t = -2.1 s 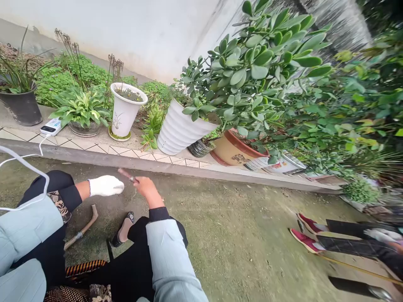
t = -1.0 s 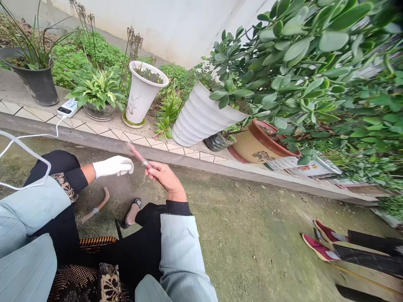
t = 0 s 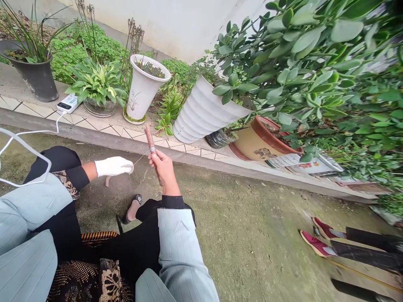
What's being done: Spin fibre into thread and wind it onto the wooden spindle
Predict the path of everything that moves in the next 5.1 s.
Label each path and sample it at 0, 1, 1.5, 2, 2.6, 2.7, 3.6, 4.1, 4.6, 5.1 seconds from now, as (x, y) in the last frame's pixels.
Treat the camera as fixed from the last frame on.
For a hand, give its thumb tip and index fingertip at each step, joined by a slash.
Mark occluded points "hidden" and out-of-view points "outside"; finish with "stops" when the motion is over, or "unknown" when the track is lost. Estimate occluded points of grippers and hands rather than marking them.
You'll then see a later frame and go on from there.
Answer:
straight wooden winding stick: (154, 155) (154, 162) (155, 158) (138, 188) (151, 168) (146, 177) (139, 179) (139, 172) (148, 165) (158, 158)
hooked wooden spindle: (108, 180) (108, 175) (105, 175) (103, 172) (92, 185) (102, 188) (113, 179) (104, 192) (103, 194) (108, 188)
thin fibre thread: (140, 159) (139, 158) (139, 157) (131, 179) hidden hidden hidden hidden hidden (138, 160)
left hand: (131, 171)/(129, 174) (130, 175)/(127, 178) (127, 164)/(125, 168) (127, 170)/(125, 173) (127, 185)/(124, 189) (128, 176)/(126, 179) (127, 172)/(123, 175) (130, 167)/(128, 169) (129, 181)/(126, 185) (131, 169)/(129, 175)
right hand: (151, 154)/(147, 153) (150, 162)/(149, 160) (153, 158)/(150, 152) (139, 192)/(135, 193) (146, 168)/(145, 167) (143, 180)/(141, 180) (141, 183)/(137, 184) (138, 176)/(133, 175) (144, 165)/(145, 165) (155, 156)/(154, 156)

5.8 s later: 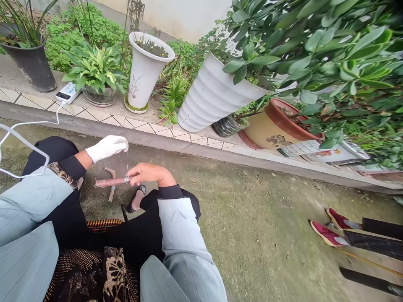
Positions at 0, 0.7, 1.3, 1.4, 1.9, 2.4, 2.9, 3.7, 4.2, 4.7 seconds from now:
straight wooden winding stick: (130, 179) (138, 177) (151, 164) (148, 173) (160, 147) (144, 175) (164, 146) (155, 165) (132, 190) (144, 164)
hooked wooden spindle: (113, 185) (113, 185) (113, 184) (113, 184) (113, 185) (113, 184) (113, 185) (106, 197) (106, 193) (101, 195)
thin fibre thread: (127, 163) (132, 166) (138, 160) (139, 159) (144, 155) (145, 155) (147, 156) (135, 171) (131, 171) (128, 171)
left hand: (127, 146)/(126, 150) (129, 155)/(125, 160) (131, 169)/(127, 172) (130, 164)/(127, 167) (133, 171)/(129, 176) (129, 161)/(125, 164) (133, 173)/(129, 178) (119, 187)/(115, 191) (110, 168)/(110, 169) (115, 184)/(113, 188)
right hand: (133, 184)/(130, 185) (140, 183)/(139, 185) (146, 165)/(147, 167) (142, 176)/(143, 178) (158, 147)/(155, 147) (141, 180)/(142, 182) (162, 145)/(160, 146) (153, 163)/(151, 165) (130, 193)/(129, 193) (141, 163)/(140, 163)

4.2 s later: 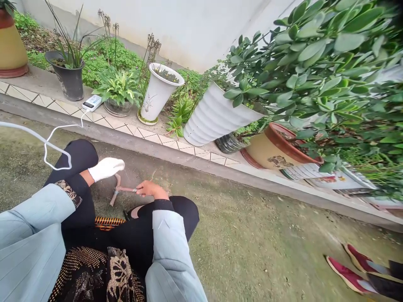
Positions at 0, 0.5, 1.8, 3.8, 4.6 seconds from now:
straight wooden winding stick: (140, 191) (153, 168) (131, 197) (142, 173) (143, 174)
thin fibre thread: (142, 172) (138, 173) (127, 184) hidden hidden
left hand: (123, 167)/(122, 169) (126, 183)/(123, 187) (125, 176)/(122, 179) unknown
right hand: (138, 194)/(136, 194) (150, 167)/(148, 168) (131, 202)/(128, 202) (139, 176)/(136, 175) (142, 176)/(138, 175)

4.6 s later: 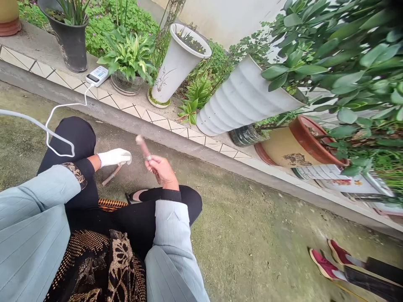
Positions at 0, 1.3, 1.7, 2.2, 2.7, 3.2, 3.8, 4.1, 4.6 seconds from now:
straight wooden winding stick: (150, 160) (153, 157) (133, 183) (158, 154) (139, 177) (153, 159) (155, 156) (153, 160) (133, 182)
hooked wooden spindle: (113, 174) (111, 176) (113, 174) (113, 174) (117, 170) (123, 178) (113, 175) (110, 177) (114, 174)
thin fibre thread: hidden hidden (129, 171) (143, 159) (133, 165) (137, 161) (141, 157) (137, 162) (131, 169)
left hand: (131, 161)/(128, 165) (129, 170)/(125, 174) (128, 161)/(124, 165) (129, 169)/(126, 174) (130, 154)/(128, 159) (132, 172)/(128, 176) (131, 161)/(128, 165) (131, 172)/(127, 176) (130, 157)/(128, 161)
right hand: (149, 163)/(145, 161) (151, 157)/(149, 158) (134, 186)/(131, 185) (157, 156)/(154, 157) (140, 180)/(136, 178) (151, 160)/(150, 161) (152, 158)/(148, 158) (151, 161)/(149, 162) (134, 186)/(131, 186)

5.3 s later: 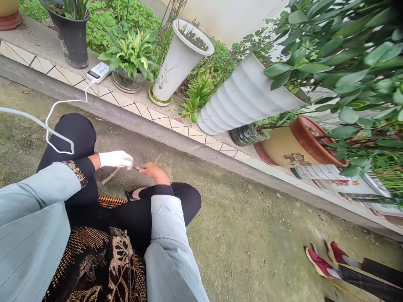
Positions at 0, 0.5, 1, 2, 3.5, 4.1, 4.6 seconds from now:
straight wooden winding stick: (144, 170) (143, 162) (143, 169) (139, 181) (155, 155) (137, 176) (149, 159)
left hand: (132, 166)/(129, 170) (130, 164)/(127, 167) (130, 167)/(126, 170) (129, 167)/(125, 171) (134, 169)/(129, 175) (132, 154)/(127, 159) (132, 165)/(128, 170)
right hand: (139, 171)/(139, 173) (142, 165)/(141, 167) (140, 170)/(140, 171) (137, 182)/(138, 182) (152, 154)/(148, 157) (138, 179)/(135, 180) (146, 162)/(145, 163)

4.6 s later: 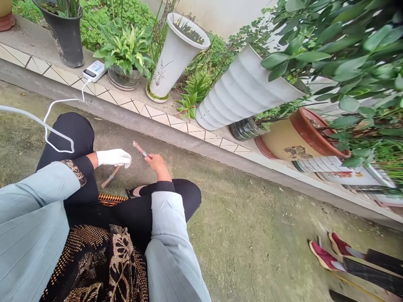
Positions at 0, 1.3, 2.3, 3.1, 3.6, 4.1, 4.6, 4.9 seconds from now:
straight wooden winding stick: (148, 157) (137, 176) (141, 157) (138, 168) (145, 166) (168, 149) (137, 178) (160, 151)
hooked wooden spindle: (112, 175) (114, 173) (112, 173) (113, 173) (112, 176) (115, 169) (115, 171) (100, 176)
left hand: (131, 162)/(127, 168) (129, 152)/(125, 157) (131, 156)/(127, 160) (130, 158)/(126, 161) (130, 166)/(126, 169) (132, 166)/(126, 170) (128, 152)/(124, 158) (130, 157)/(126, 162)
right hand: (145, 159)/(145, 161) (139, 180)/(135, 180) (141, 158)/(139, 161) (138, 169)/(135, 170) (141, 168)/(141, 169) (165, 147)/(162, 149) (135, 179)/(134, 180) (155, 149)/(151, 149)

